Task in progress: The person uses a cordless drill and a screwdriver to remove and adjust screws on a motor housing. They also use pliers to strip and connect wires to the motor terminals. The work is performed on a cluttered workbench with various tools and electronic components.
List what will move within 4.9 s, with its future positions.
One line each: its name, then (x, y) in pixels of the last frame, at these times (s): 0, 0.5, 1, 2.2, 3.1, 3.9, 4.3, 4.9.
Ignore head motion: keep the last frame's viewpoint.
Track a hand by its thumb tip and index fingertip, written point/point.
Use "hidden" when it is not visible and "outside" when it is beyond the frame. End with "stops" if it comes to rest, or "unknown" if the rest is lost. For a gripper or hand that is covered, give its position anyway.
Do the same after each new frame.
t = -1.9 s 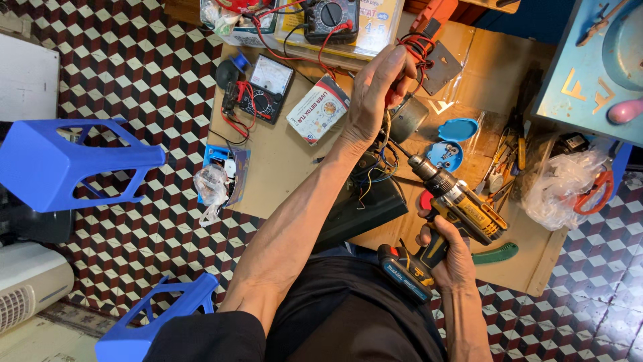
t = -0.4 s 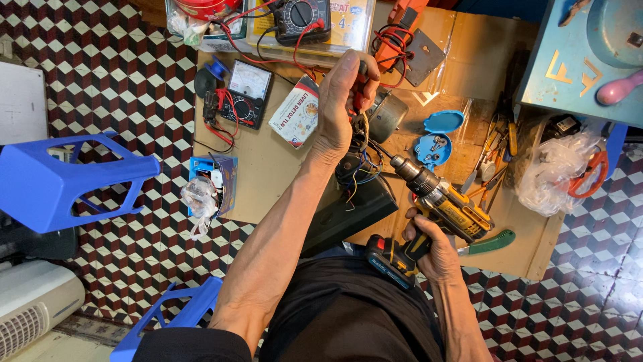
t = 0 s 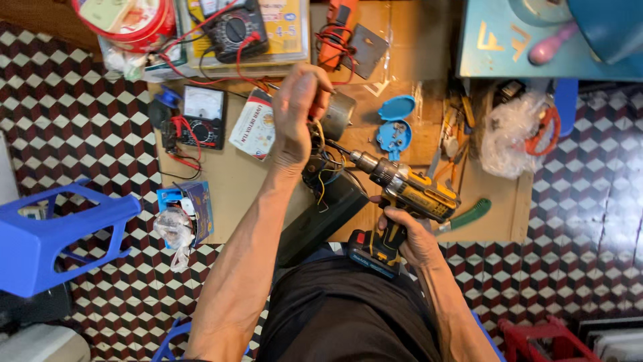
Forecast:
yellow and black cordless drill: (407, 201) (490, 243) (463, 188) (469, 163) stops
purple-handled screwdriver: (551, 46) (551, 46) (551, 46) (551, 46) (551, 46) (554, 59) (418, 168) (392, 147)
red and black handled pliers: (313, 101) (281, 107) (285, 105) (295, 98) (306, 102) (299, 86) (307, 67) (323, 64)
left hand: (299, 74)/(320, 87) (251, 71)/(285, 80) (253, 73)/(292, 82) (274, 68)/(306, 78) (288, 76)/(318, 85) (281, 61)/(311, 72) (289, 33)/(321, 48) (308, 30)/(338, 46)
right hand: (392, 213)/(385, 199) (472, 238)/(469, 224) (444, 188)/(437, 189) (416, 167)/(440, 147) (460, 132)/(464, 121) (553, 50)/(555, 59) (418, 181)/(416, 163) (392, 153)/(390, 139)

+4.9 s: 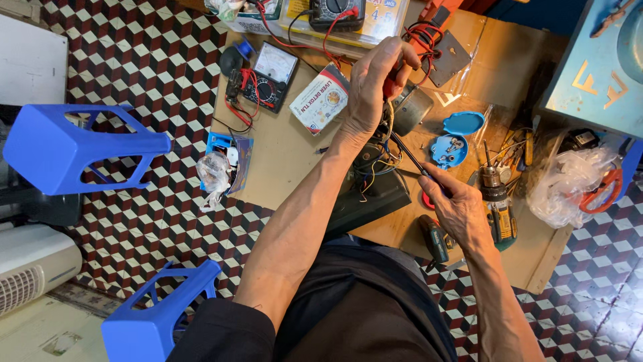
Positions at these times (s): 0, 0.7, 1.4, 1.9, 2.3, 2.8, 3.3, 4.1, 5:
purple-handled screwdriver: (426, 175) (426, 173) (427, 173) (426, 171) (426, 171) (426, 170) (423, 171) (418, 167) (399, 164)
red and black handled pliers: (392, 80) (395, 80) (392, 81) (393, 80) (392, 79) (394, 80) (386, 89) (393, 101) (377, 105)
left hand: (390, 46)/(411, 67) (391, 46)/(413, 66) (389, 44)/(412, 66) (389, 45)/(413, 64) (387, 42)/(414, 62) (391, 45)/(416, 66) (388, 56)/(407, 77) (402, 65)/(413, 86) (384, 78)/(399, 90)
right hand: (424, 181)/(425, 167) (422, 181)/(426, 166) (423, 183)/(427, 164) (422, 184)/(425, 165) (424, 185)/(429, 165) (425, 183)/(429, 163) (419, 180)/(425, 166) (421, 168)/(421, 179) (401, 164)/(411, 187)

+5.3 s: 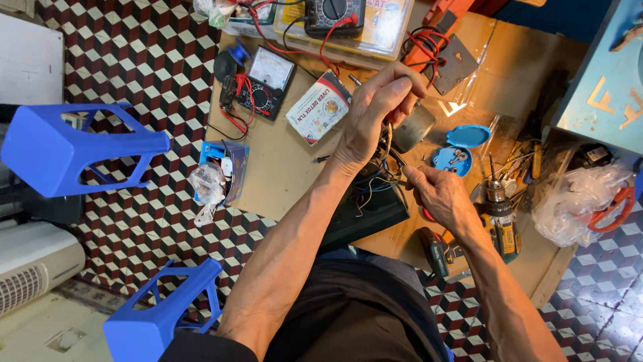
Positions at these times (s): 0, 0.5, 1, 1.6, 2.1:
purple-handled screwdriver: (404, 166) (410, 220) (416, 189) stops
red and black handled pliers: (392, 113) (301, 131) (386, 198) (457, 254) (438, 230)
left hand: (399, 82)/(416, 95) (273, 86)/(303, 103) (446, 342)/(440, 311) (387, 163)/(364, 143) (391, 158)/(390, 151)
right hand: (409, 167)/(413, 193) (409, 210)/(400, 209) (435, 228)/(392, 233) (467, 217)/(453, 213) (447, 191)/(441, 194)

